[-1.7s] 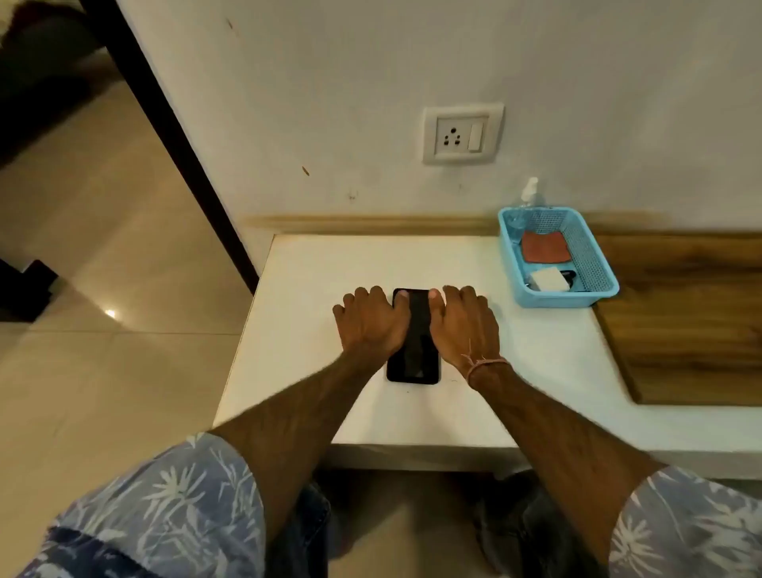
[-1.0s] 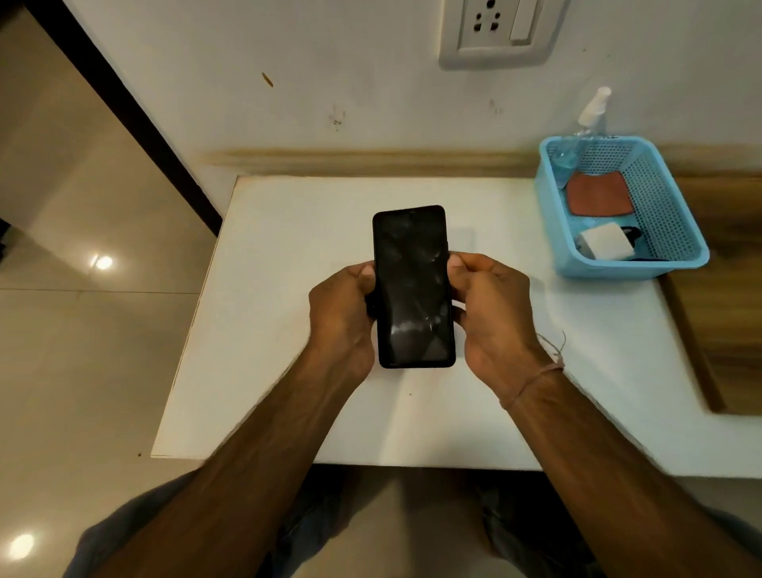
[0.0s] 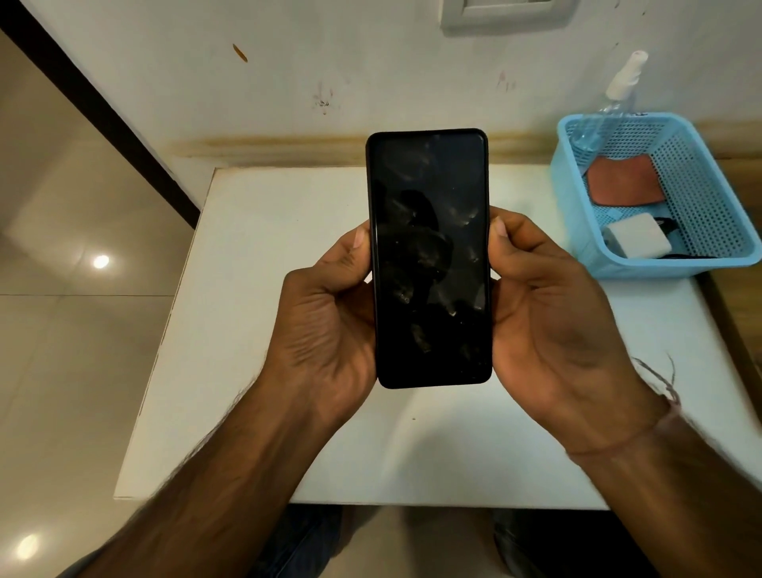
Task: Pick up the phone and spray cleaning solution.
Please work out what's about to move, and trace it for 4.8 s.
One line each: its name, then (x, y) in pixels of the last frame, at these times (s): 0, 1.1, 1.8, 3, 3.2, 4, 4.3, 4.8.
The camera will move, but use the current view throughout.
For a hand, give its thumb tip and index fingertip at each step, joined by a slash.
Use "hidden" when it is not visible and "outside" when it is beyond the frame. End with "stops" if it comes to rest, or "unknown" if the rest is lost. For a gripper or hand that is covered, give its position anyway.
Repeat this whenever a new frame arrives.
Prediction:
black smartphone: (431, 259) (426, 244) (428, 256) (397, 246) (397, 246) (398, 251) (402, 248) (409, 248)
clear spray bottle: (604, 116) (604, 116) (604, 116) (467, 259) (489, 293) (496, 289) (490, 286) (483, 246)
left hand: (369, 256)/(400, 234) (370, 246)/(401, 229) (377, 235)/(426, 232) (357, 226)/(413, 236) (357, 227)/(414, 232) (357, 233)/(407, 243) (350, 228)/(407, 228) (357, 227)/(407, 226)
right hand: (483, 230)/(452, 215) (477, 219)/(451, 208) (577, 126)/(630, 110) (495, 215)/(403, 226) (540, 207)/(392, 245) (543, 203)/(398, 250) (485, 214)/(466, 225) (443, 232)/(475, 151)

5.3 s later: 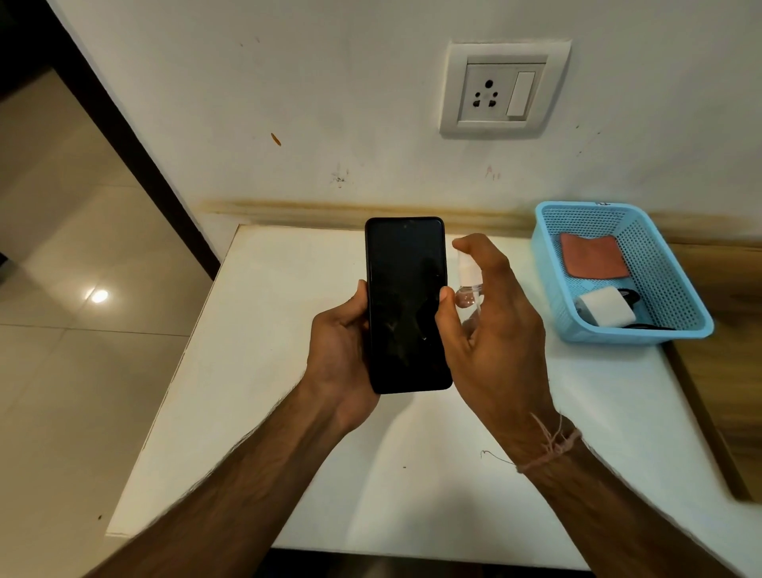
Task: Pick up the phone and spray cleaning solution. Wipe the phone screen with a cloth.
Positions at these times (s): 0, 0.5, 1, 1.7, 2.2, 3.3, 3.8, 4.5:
black smartphone: (408, 304) (385, 291) stops
clear spray bottle: (469, 307) (460, 360) (462, 368) (507, 263) (493, 271) stops
orange-red cleaning cloth: (593, 256) (593, 256) (593, 256) (593, 256) (593, 256) hidden (610, 172) (395, 285)
left hand: (360, 286)/(405, 288) (343, 277)/(385, 277) (341, 277)/(383, 278) (350, 278)/(386, 273) (353, 280)/(388, 275) (351, 277)/(388, 273) (348, 274)/(386, 270) (342, 274)/(388, 294)
right hand: (437, 288)/(464, 237) (424, 353)/(445, 292) (426, 359)/(448, 304) (478, 261)/(502, 235) (464, 283)/(494, 247) (594, 226)/(608, 231) (709, 138)/(680, 146) (417, 327)/(393, 304)

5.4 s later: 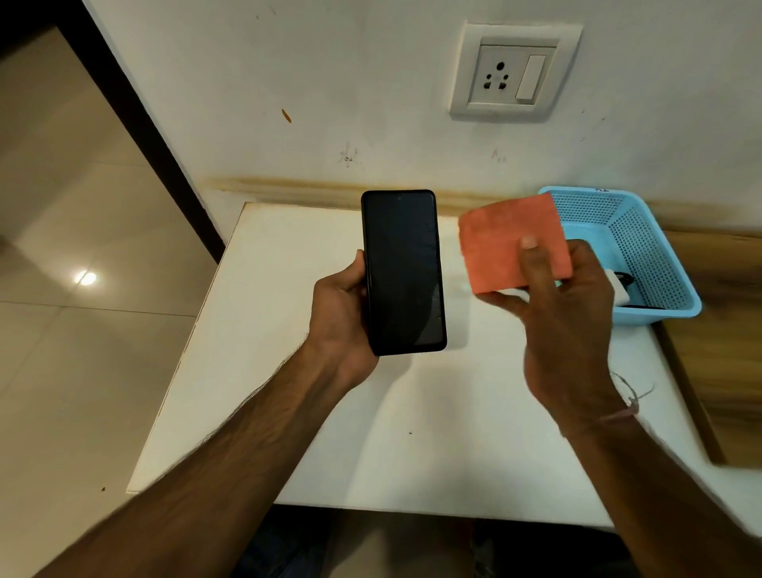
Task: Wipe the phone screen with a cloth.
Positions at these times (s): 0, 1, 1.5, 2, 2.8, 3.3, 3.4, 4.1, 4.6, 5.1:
orange-red cleaning cloth: (514, 243) (439, 268) (444, 326) (442, 366) (436, 350) (434, 211) (432, 211) (419, 331) (393, 274) (436, 305)
left hand: (367, 253)/(399, 252) (366, 245)/(417, 247) (359, 241)/(420, 241) (362, 237)/(438, 248) (358, 238)/(434, 246) (359, 239)/(419, 242) (359, 239)/(419, 242) (360, 239)/(433, 248) stops
right hand: (532, 236)/(532, 251) (450, 295)/(438, 265) (480, 368)/(438, 315) (446, 392)/(423, 349) (425, 383)/(411, 316) (444, 248)/(422, 192) (442, 247)/(419, 191) (439, 371)/(400, 305) (414, 310)/(369, 257) (464, 332)/(431, 275)

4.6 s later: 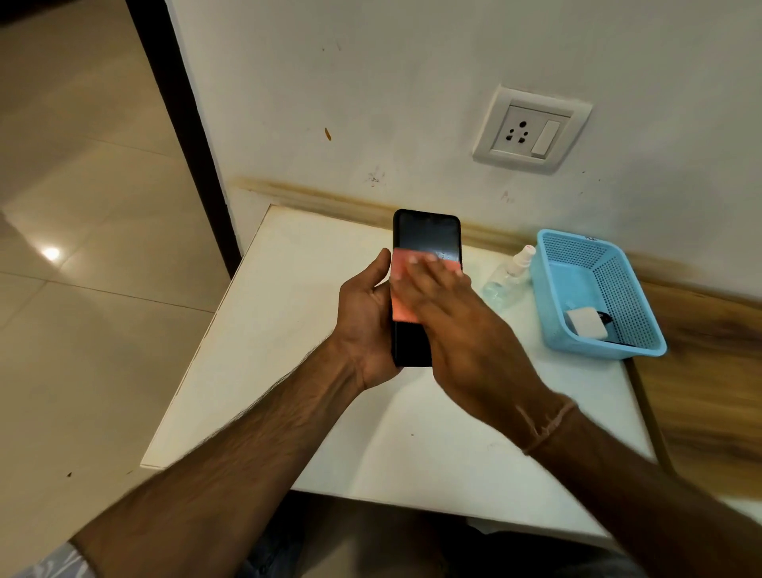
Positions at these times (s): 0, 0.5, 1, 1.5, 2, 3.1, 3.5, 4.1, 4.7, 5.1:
orange-red cleaning cloth: (425, 287) (455, 319) (454, 381) (428, 370) (429, 372) (439, 368) (440, 333) (465, 239) (450, 400) (441, 242)
left hand: (393, 251)/(450, 270) (396, 255)/(453, 267) (396, 254)/(452, 271) (397, 256)/(455, 270) (398, 257)/(456, 274) (407, 261)/(465, 278) (404, 261)/(460, 277) (402, 257)/(451, 269) (407, 259)/(465, 278) (405, 256)/(454, 267)
right hand: (437, 321)/(404, 270) (475, 345)/(453, 292) (489, 409)/(432, 357) (435, 415)/(422, 359) (428, 398)/(424, 364) (480, 399)/(429, 344) (467, 382)/(421, 321) (471, 271)/(449, 214) (479, 455)/(428, 380) (442, 269)/(422, 212)

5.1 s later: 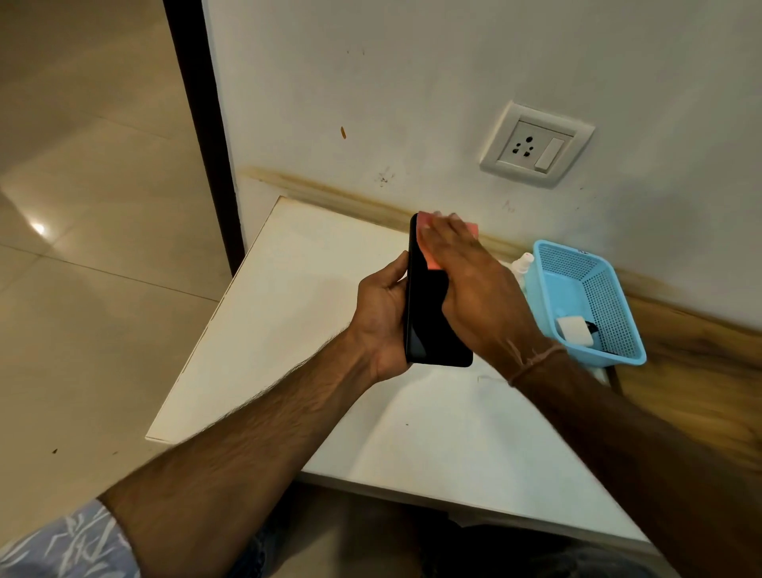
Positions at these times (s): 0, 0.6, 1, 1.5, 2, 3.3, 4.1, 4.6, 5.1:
orange-red cleaning cloth: (448, 243) (452, 379) (472, 254) (443, 369) (453, 265) (452, 306) (439, 304) (436, 274) (472, 254)
right hand: (447, 269)/(431, 214) (478, 421)/(434, 359) (466, 289)/(458, 232) (433, 423)/(421, 344) (443, 296)/(434, 245) (473, 333)/(438, 278) (465, 336)/(423, 279) (442, 312)/(417, 250) (465, 280)/(458, 223)

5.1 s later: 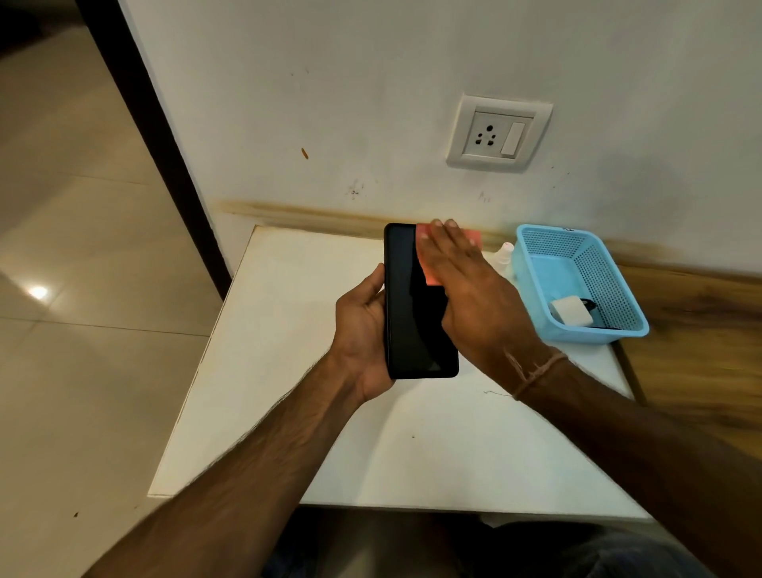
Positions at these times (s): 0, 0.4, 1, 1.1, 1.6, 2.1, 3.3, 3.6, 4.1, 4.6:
orange-red cleaning cloth: (448, 255) (427, 299) (411, 294) (440, 285) (438, 266) (410, 257) (456, 239) (411, 276) (414, 306) (425, 377)
right hand: (445, 282)/(428, 226) (436, 321)/(409, 279) (416, 325)/(389, 269) (450, 310)/(427, 256) (448, 294)/(419, 238) (429, 282)/(399, 227) (459, 270)/(439, 212) (427, 309)/(391, 254) (440, 347)/(398, 291) (425, 422)/(405, 360)

